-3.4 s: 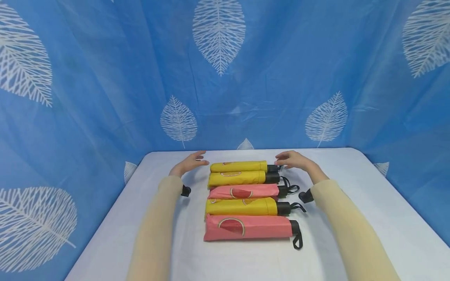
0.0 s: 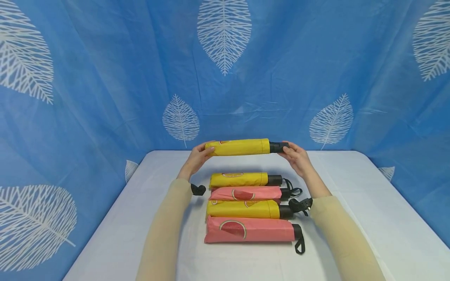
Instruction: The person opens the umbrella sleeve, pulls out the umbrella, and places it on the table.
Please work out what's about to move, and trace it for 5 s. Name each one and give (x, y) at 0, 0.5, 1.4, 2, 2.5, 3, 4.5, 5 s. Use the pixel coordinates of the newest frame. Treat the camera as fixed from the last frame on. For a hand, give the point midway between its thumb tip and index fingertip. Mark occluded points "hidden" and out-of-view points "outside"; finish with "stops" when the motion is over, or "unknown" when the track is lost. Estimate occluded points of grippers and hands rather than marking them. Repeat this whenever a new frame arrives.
yellow umbrella sleeve: (238, 148) (230, 149) (218, 152) (212, 156) (208, 163) stops
black and yellow folded umbrella: (277, 147) (277, 148) (276, 151) (281, 154) (284, 162) (282, 163) (282, 162) (278, 160)
left hand: (216, 145) (208, 145) (195, 149) (189, 153) (187, 159) (186, 162) (223, 177) (224, 177)
right hand: (284, 145) (293, 146) (307, 149) (318, 153) (319, 158) (320, 162) stops

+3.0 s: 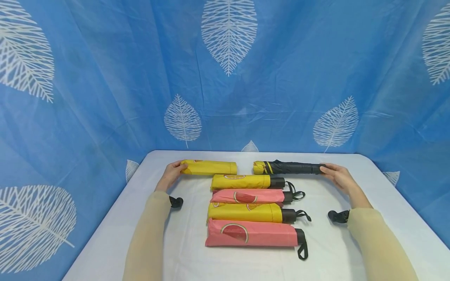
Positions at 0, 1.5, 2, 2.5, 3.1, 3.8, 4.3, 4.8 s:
yellow umbrella sleeve: (241, 181) (241, 181) (241, 180) (236, 175) (239, 158) (237, 158) (225, 158) (215, 163)
black and yellow folded umbrella: (277, 183) (277, 182) (277, 180) (273, 176) (280, 154) (283, 155) (281, 157) (281, 161)
left hand: (188, 163) (225, 179) (226, 180) (221, 172) (222, 158) (218, 154) (206, 154) (194, 154)
right hand: (324, 165) (323, 168) (323, 168) (336, 154) (290, 152) (293, 151) (304, 153) (314, 157)

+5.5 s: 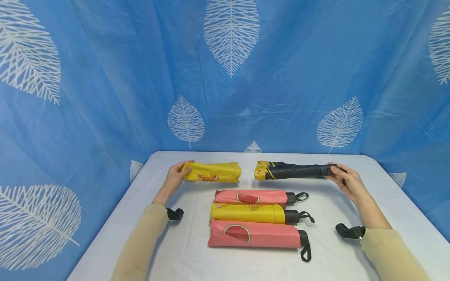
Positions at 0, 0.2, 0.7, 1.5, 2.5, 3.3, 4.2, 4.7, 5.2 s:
pink watermelon umbrella sleeve: (250, 197) (250, 197) (250, 197) (250, 197) (250, 196) (247, 191) (247, 175) (247, 174) (242, 170)
black and pink folded umbrella: (291, 197) (291, 197) (291, 197) (291, 197) (291, 197) (285, 196) (291, 172) (295, 172) (294, 168)
left hand: (193, 164) (193, 167) (194, 170) (224, 188) (233, 198) (229, 187) (226, 174) (225, 174) (220, 169)
right hand: (333, 166) (334, 168) (331, 171) (331, 177) (330, 179) (334, 178) (296, 168) (293, 171) (305, 164)

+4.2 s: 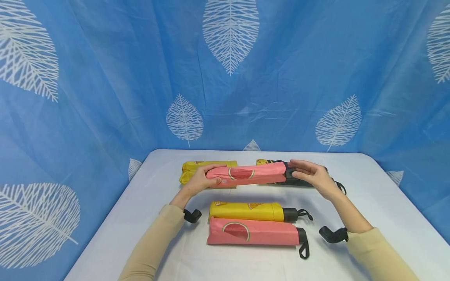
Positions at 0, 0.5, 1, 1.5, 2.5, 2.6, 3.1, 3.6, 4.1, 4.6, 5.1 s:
pink watermelon umbrella sleeve: (246, 174) (247, 173) (241, 169) (232, 169) (213, 185) (211, 187) (210, 191) stops
black and pink folded umbrella: (290, 171) (294, 171) (292, 166) (293, 167) (296, 178) (298, 179) (301, 185) (300, 186) (298, 188) (298, 193) (298, 193)
left hand: (225, 173) (224, 173) (219, 167) (209, 167) (190, 177) (190, 179) (189, 184) (184, 183) (207, 187) (225, 206) (228, 211)
right hand: (295, 167) (292, 170) (304, 163) (315, 165) (343, 176) (344, 177) (346, 182) unknown

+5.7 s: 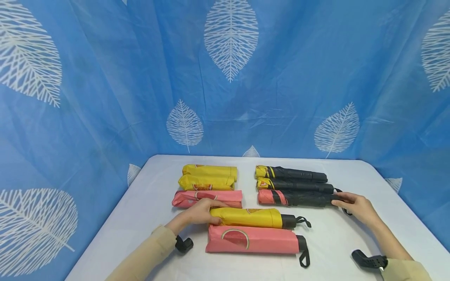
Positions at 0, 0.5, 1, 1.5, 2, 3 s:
yellow umbrella sleeve: (246, 217) (243, 214) (240, 201) (242, 191) (243, 191) (236, 187)
black and yellow folded umbrella: (289, 222) (286, 219) (287, 200) (293, 188) (294, 190) (298, 188)
left hand: (228, 217) (225, 208) (220, 198) (220, 189) (221, 190) (205, 184)
right hand: (337, 198) (337, 199) (338, 186) (302, 180) (291, 190) (311, 187)

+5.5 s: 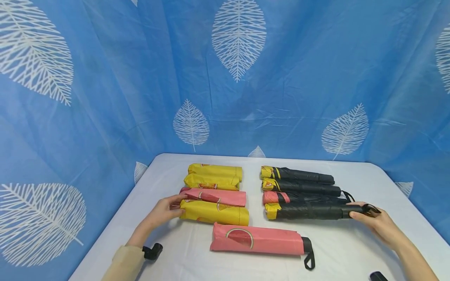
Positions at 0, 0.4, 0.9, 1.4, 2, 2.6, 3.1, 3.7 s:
pink watermelon umbrella sleeve: (257, 240) (257, 240) (257, 240) (256, 240) (257, 238) (256, 233) (255, 212) (256, 211)
black and pink folded umbrella: (307, 245) (307, 245) (307, 245) (307, 245) (306, 244) (304, 239) (309, 211) (314, 207)
left hand: (187, 204) (196, 203) (227, 225) (234, 234) (236, 237) (234, 228) (227, 212) (227, 209)
right hand: (350, 209) (348, 212) (347, 215) (354, 210) (355, 206) (341, 205) (328, 203) (311, 208)

